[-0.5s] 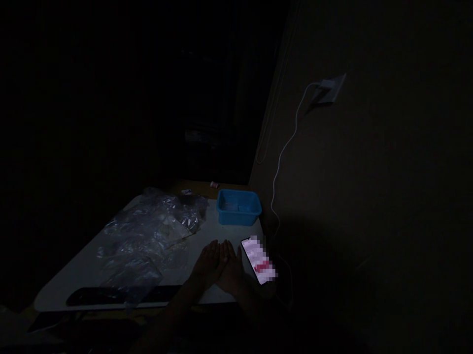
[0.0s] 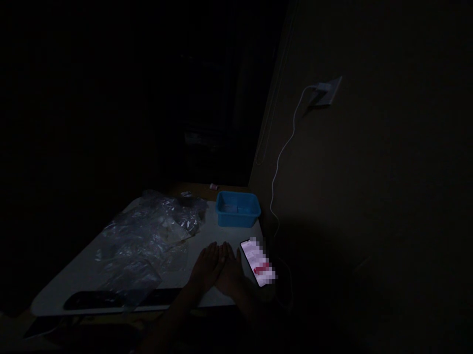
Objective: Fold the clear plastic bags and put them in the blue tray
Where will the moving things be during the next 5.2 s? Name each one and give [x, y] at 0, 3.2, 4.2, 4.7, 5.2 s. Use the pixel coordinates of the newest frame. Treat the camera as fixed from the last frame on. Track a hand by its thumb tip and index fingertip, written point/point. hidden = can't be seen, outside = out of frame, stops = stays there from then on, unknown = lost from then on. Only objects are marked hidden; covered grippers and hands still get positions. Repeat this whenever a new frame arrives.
left hand: [222, 261]/[222, 249] [202, 250]/[206, 240] [214, 261]/[217, 249] [213, 260]/[215, 248] [210, 259]/[212, 246]
right hand: [210, 268]/[215, 246] [225, 264]/[218, 254] [214, 263]/[218, 245] [213, 263]/[219, 246] [221, 261]/[223, 244]

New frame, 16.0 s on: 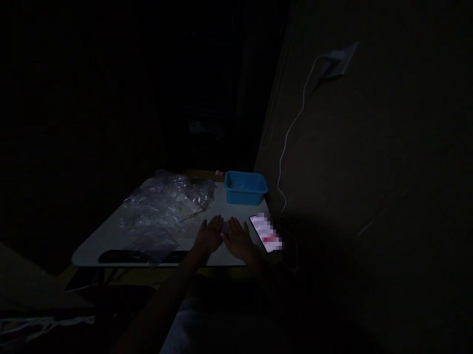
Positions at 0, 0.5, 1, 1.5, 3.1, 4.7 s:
small folded clear plastic bag: [225, 227] [229, 227] [228, 229] [223, 224] [231, 202] [236, 183]
left hand: [220, 233]/[224, 220] [222, 231]/[224, 219] [221, 231]/[223, 217] [218, 222]/[219, 221] [221, 194]/[223, 198] [207, 191]/[212, 188]
right hand: [222, 234]/[226, 221] [236, 227]/[234, 216] [233, 228]/[233, 228] [230, 222]/[231, 224] [240, 197]/[242, 203] [237, 172]/[237, 171]

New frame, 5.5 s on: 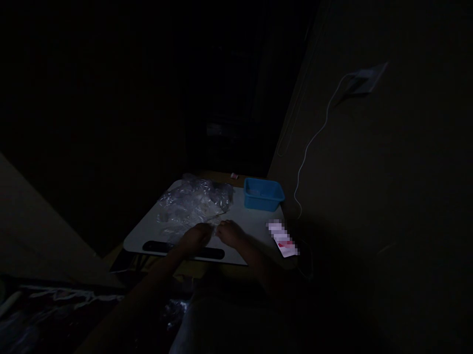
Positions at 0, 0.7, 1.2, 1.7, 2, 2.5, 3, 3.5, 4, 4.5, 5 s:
clear plastic bag: [213, 233] [230, 231] [238, 232] [244, 232] [243, 231] [242, 230] [243, 218] [237, 226] [243, 233] stops
left hand: [208, 235]/[213, 232] [213, 233]/[218, 226] [210, 236]/[213, 224] [227, 234]/[230, 230] [226, 220]/[230, 220] [220, 213]/[221, 217] [222, 204]/[222, 206] [206, 220]/[213, 211] [241, 246]/[240, 233] [239, 253]/[242, 238] [237, 256]/[235, 237]
right hand: [217, 235]/[219, 234] [249, 236]/[249, 237] [270, 235]/[268, 237] [263, 227]/[264, 228] [259, 237]/[259, 226] [263, 225]/[265, 228] [271, 201]/[267, 202] [248, 250]/[248, 251] [246, 258]/[243, 247] [244, 256]/[243, 241] [243, 252]/[242, 237]

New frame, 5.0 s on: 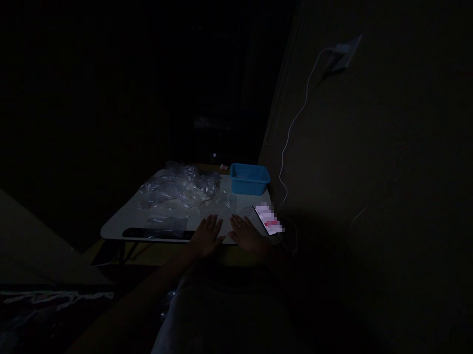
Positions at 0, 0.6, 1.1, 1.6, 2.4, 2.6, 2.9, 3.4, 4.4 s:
left hand: [224, 237]/[222, 221] [221, 239]/[220, 223] [221, 250]/[222, 227] [222, 252]/[222, 227] [229, 257]/[229, 231] [229, 257]/[229, 232] [234, 248]/[230, 227] [230, 233]/[229, 220] [223, 204]/[224, 197]
right hand: [228, 233]/[229, 220] [240, 218]/[240, 208] [231, 216]/[230, 206] [236, 203]/[236, 196] [229, 207]/[227, 199] [233, 203]/[232, 195] [238, 218]/[236, 207] [234, 225]/[237, 213] unknown

